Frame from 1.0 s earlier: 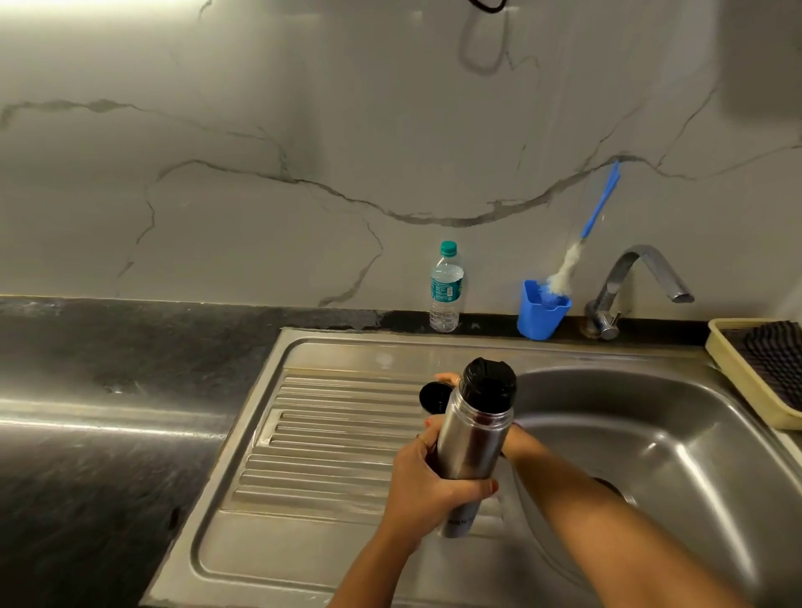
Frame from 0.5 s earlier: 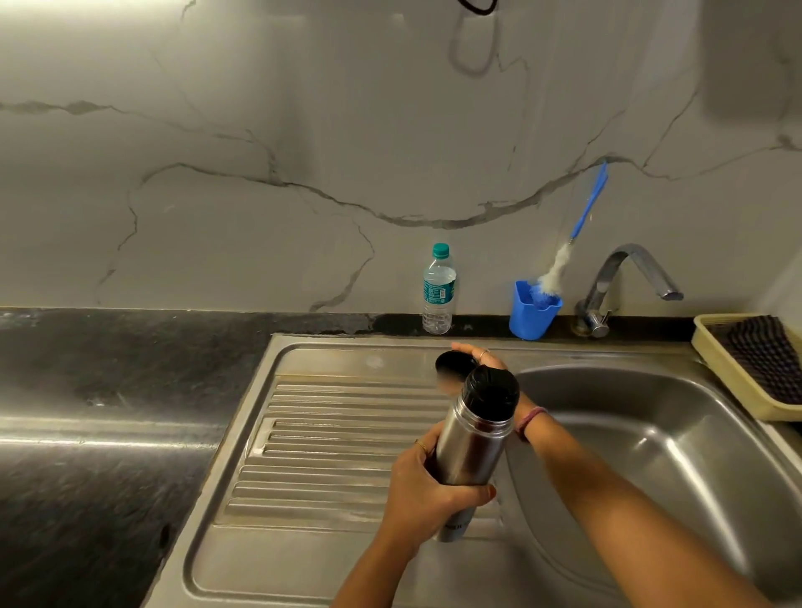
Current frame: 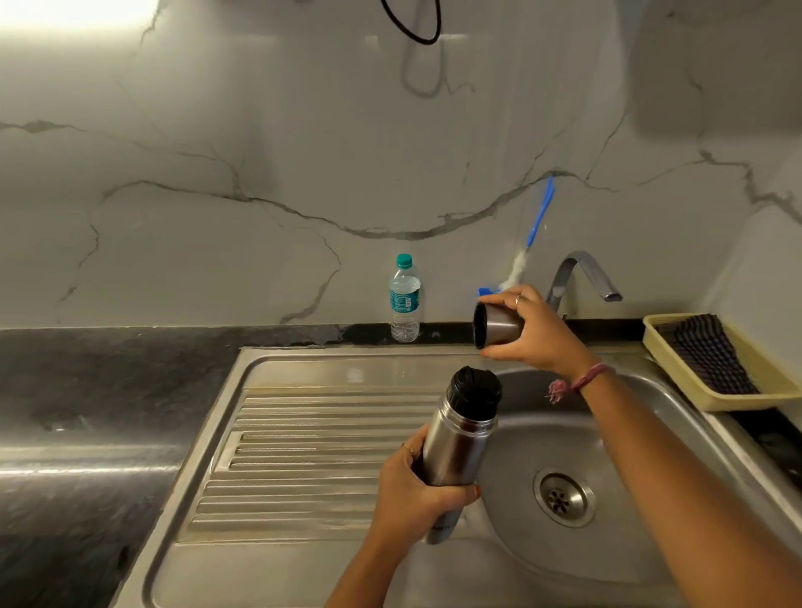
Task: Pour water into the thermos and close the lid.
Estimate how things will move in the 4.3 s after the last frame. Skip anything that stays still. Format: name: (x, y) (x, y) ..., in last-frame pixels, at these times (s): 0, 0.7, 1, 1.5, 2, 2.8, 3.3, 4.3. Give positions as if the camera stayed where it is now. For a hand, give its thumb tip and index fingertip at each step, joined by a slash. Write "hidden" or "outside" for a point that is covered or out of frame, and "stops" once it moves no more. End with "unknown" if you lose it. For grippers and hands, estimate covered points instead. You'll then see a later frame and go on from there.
stainless steel thermos: (456, 454) (488, 451) (493, 444) (505, 443) (511, 451) (513, 453) (514, 457) (521, 465)
steel thermos cup lid: (497, 326) (555, 310) (572, 341) (571, 375) (590, 390) (599, 404) (602, 411) (600, 421)
left hand: (475, 498)/(454, 443) (512, 495)/(486, 438) (521, 486)/(493, 429) (536, 479)/(504, 423) (543, 489)/(511, 434) (543, 493)/(515, 433) (544, 499)/(516, 436) (544, 516)/(525, 454)
right hand: (484, 356)/(482, 301) (540, 340)/(518, 287) (559, 367)/(521, 311) (508, 388)/(512, 339) (528, 400)/(527, 348) (565, 433)/(500, 354) (561, 430)/(517, 365) (547, 448)/(478, 378)

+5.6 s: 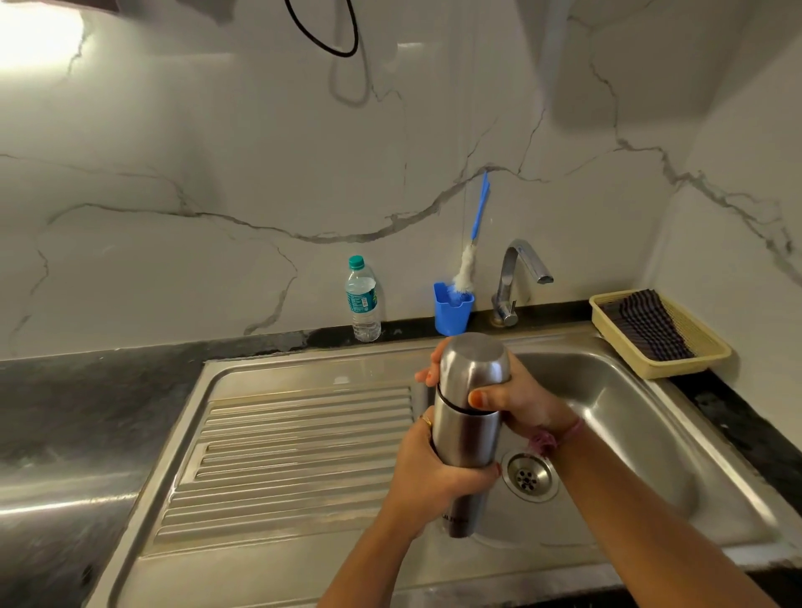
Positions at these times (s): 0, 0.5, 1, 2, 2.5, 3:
stainless steel thermos: (466, 443) (450, 433) (370, 408) (280, 334) stops
steel thermos cup lid: (474, 371) (456, 369) (371, 353) (276, 292) stops
left hand: (493, 472)/(469, 425) (485, 459)/(450, 412) (398, 416)/(371, 390) (277, 345)/(265, 326) stops
right hand: (452, 379)/(427, 353) (435, 402)/(425, 322) (339, 416)/(375, 369) (258, 326)/(283, 301) stops

